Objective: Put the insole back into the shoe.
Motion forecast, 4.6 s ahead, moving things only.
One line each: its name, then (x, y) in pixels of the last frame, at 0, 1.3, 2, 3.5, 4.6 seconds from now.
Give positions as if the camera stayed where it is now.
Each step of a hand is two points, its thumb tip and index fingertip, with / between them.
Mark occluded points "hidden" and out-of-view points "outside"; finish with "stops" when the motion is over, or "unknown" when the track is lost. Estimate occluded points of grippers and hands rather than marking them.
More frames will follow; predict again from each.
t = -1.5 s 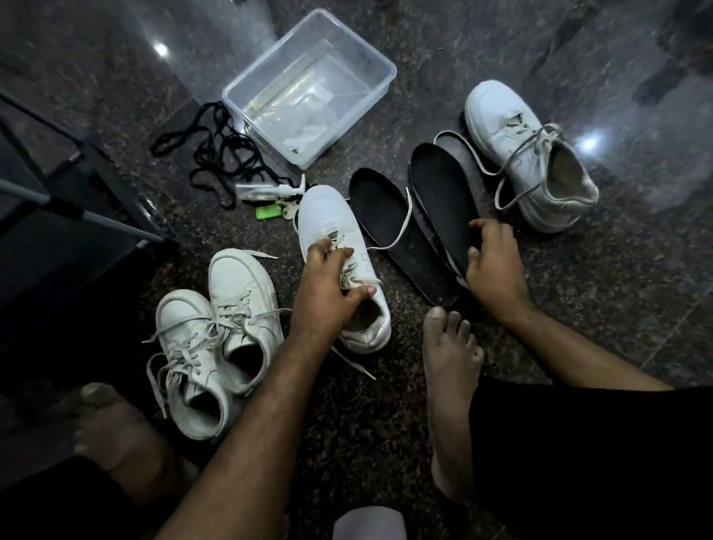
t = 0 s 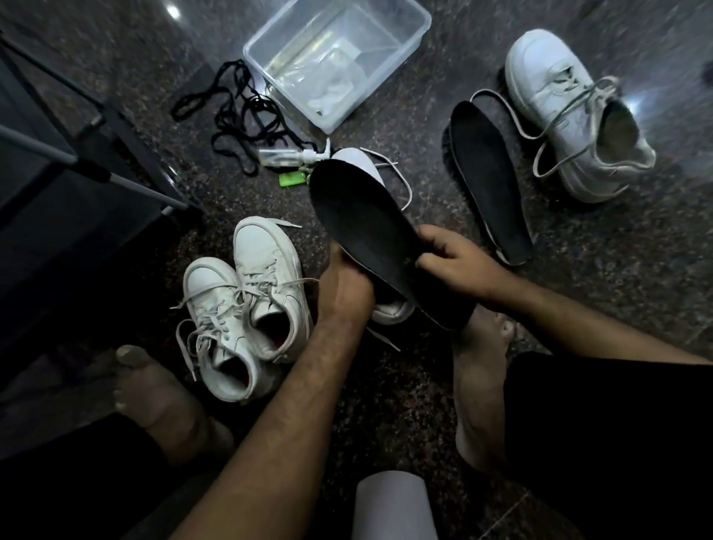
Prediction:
white sneaker: (373, 228) (365, 241) (380, 203) (389, 205) (384, 226)
black insole: (381, 239) (413, 252) (499, 261) (429, 258) (416, 252)
left hand: (384, 254)/(373, 235) (353, 254)/(358, 238) (388, 185)/(385, 187) (396, 191)/(386, 196) (399, 218)/(388, 218)
right hand: (419, 263)/(400, 254) (422, 259)/(423, 265) (495, 267)/(458, 220) (441, 335)/(418, 294) (430, 270)/(423, 275)

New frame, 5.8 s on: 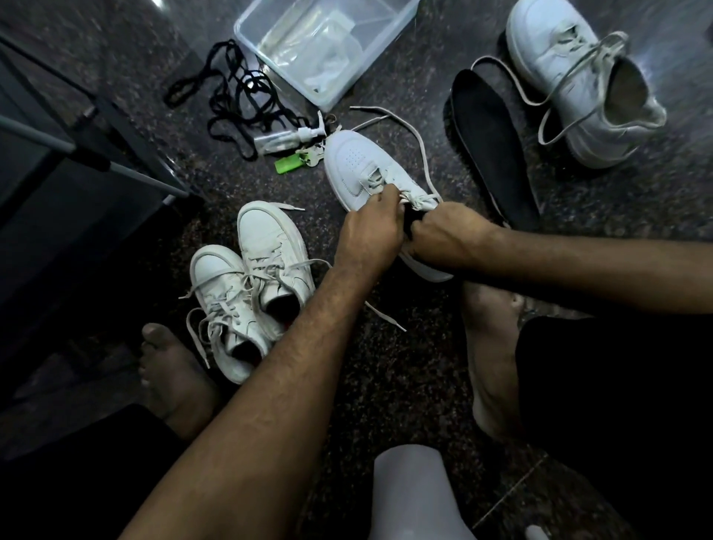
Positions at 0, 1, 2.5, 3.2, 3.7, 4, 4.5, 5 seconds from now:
white sneaker: (388, 204) (383, 204) (363, 219) (373, 221) (377, 219) (365, 238) stops
white sneaker: (583, 80) (583, 80) (583, 80) (583, 80) (583, 80) (583, 80) (585, 73) (459, 146)
black insole: (414, 223) (419, 232) hidden (418, 237) hidden hidden hidden hidden
black insole: (494, 148) (494, 148) (494, 148) (494, 148) (489, 140) (497, 157) (532, 155) (427, 195)
left hand: (402, 202)/(393, 202) (403, 199)/(392, 199) (403, 218)/(393, 213) (402, 208)/(391, 209) (471, 222)/(443, 228) (473, 206)/(453, 207) (495, 197)/(484, 175) (419, 221)/(412, 204)
right hand: (417, 235)/(418, 236) (430, 215)/(435, 217) (410, 227)/(409, 218) (420, 234)/(438, 252) (483, 201)/(517, 154) (489, 201)/(519, 147) (584, 157)/(575, 140) (456, 212)/(466, 206)

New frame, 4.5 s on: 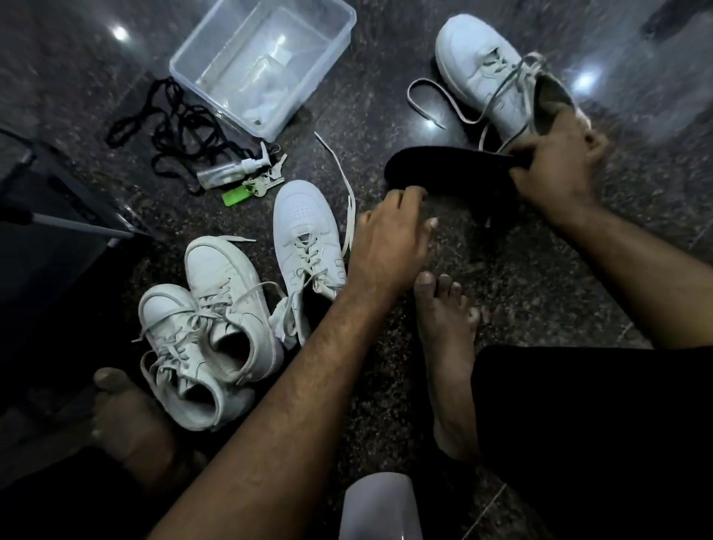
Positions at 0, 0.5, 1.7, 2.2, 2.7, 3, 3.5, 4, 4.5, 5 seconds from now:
white sneaker: (510, 91) (397, 169) (350, 204) (350, 203) (348, 200) (341, 196) (332, 190) (334, 200) (340, 200) (343, 204)
black insole: (468, 173) (365, 222) (454, 240) (485, 257) (446, 288) (431, 280) (412, 281) (375, 279) (389, 255) (377, 251)
left hand: (431, 219)/(420, 197) (360, 248)/(353, 231) (340, 218)/(333, 216) (322, 225)/(307, 206) (368, 236)/(372, 230) (351, 222)/(351, 217) (338, 216)/(335, 211) (351, 194)/(339, 192) (348, 200)/(350, 199) (357, 196)/(351, 196)
right hand: (517, 171)/(508, 155) (398, 235)/(409, 227) (467, 239)/(427, 220) (475, 242)/(437, 253) (427, 237)/(411, 278) (412, 241)/(403, 272) (396, 238)/(387, 264) (379, 265)/(365, 258) (375, 215)/(370, 189) (377, 262)/(399, 252)

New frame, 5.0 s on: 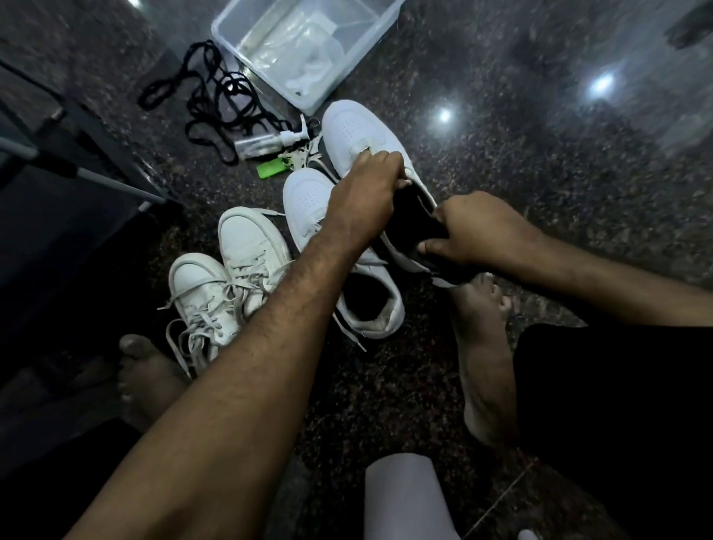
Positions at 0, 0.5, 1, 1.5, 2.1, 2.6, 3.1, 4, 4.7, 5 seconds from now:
white sneaker: (384, 184) (380, 190) (394, 197) (385, 201) (383, 202) (382, 210) stops
black insole: (423, 232) (419, 219) (417, 238) (416, 232) (412, 239) (409, 244) (412, 242) (420, 245) (413, 243) (413, 243)
left hand: (404, 174)/(397, 174) (398, 179)/(396, 181) (399, 190)/(392, 184) (393, 188)/(387, 183) (379, 193)/(379, 184) (385, 203)/(379, 195) (393, 204)/(387, 201) (408, 219)/(403, 206) (399, 212)/(398, 201) (397, 214)/(395, 202)
right hand: (421, 243)/(443, 235) (417, 235)/(443, 226) (412, 237)/(415, 251) (431, 243)/(438, 241) (421, 257)/(410, 252) (423, 255)/(413, 262) (424, 259)/(407, 258) (413, 257)/(404, 258) (422, 253)/(406, 255) (411, 261)/(414, 266)

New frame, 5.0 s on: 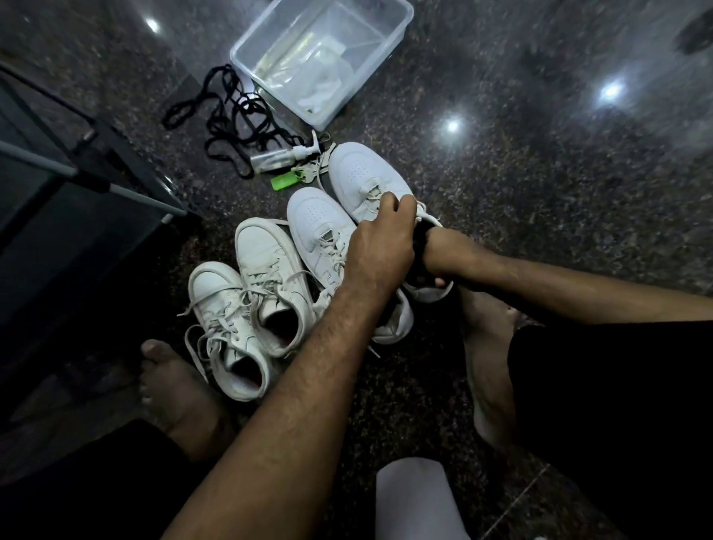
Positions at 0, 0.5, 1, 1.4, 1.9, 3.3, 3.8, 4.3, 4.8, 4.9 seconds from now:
white sneaker: (392, 219) (389, 219) (387, 220) (395, 227) (393, 215) (405, 232) (388, 202) (388, 187) stops
black insole: (421, 249) (420, 248) (414, 240) (419, 253) (421, 232) (431, 247) (438, 232) (490, 249) (502, 191) (486, 202)
left hand: (405, 222)/(403, 210) (408, 214)/(396, 208) (405, 214)/(393, 212) (408, 215)/(397, 211) (404, 206)/(396, 203) (386, 205)/(381, 205) (394, 199)/(382, 194) (377, 198)/(378, 181) (411, 198)/(394, 186) (414, 208)/(399, 198)
right hand: (419, 267)/(423, 272) (449, 284)/(440, 284) (417, 261)/(426, 267) (439, 282)/(437, 282) (422, 274)/(413, 262) (445, 252)/(443, 254) (443, 225)/(441, 204) (503, 264)/(474, 213) (524, 216)/(527, 173) (516, 228)/(520, 190)

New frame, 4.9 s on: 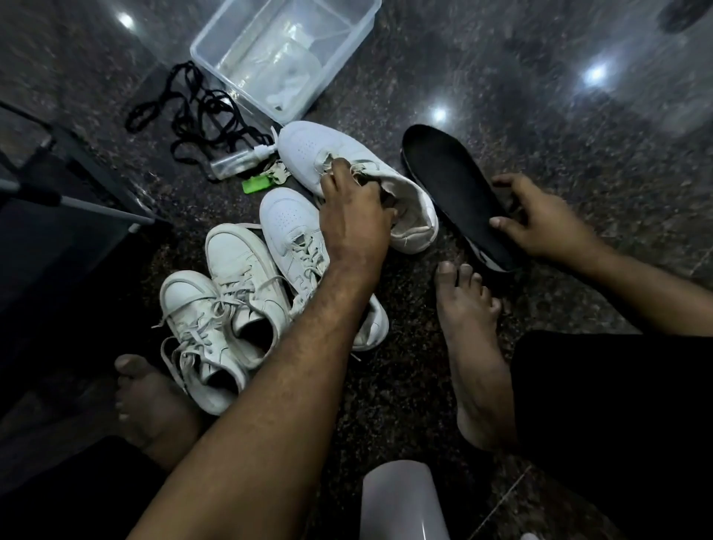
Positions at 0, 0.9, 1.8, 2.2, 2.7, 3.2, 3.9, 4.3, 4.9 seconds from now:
white sneaker: (359, 185) (359, 184) (357, 191) (361, 197) (355, 196) stops
black insole: (462, 198) (446, 176) stops
left hand: (389, 207)/(373, 197) (359, 196)/(360, 195) (365, 191)/(357, 198) (364, 186)/(356, 190) (367, 183)/(357, 188) (357, 189)/(347, 199) (361, 190)/(350, 198) (361, 191)/(349, 199) (362, 197)/(357, 204)
right hand: (494, 223)/(497, 183) (413, 244)/(403, 237) (402, 246)/(417, 247) (394, 230)/(405, 235) unknown

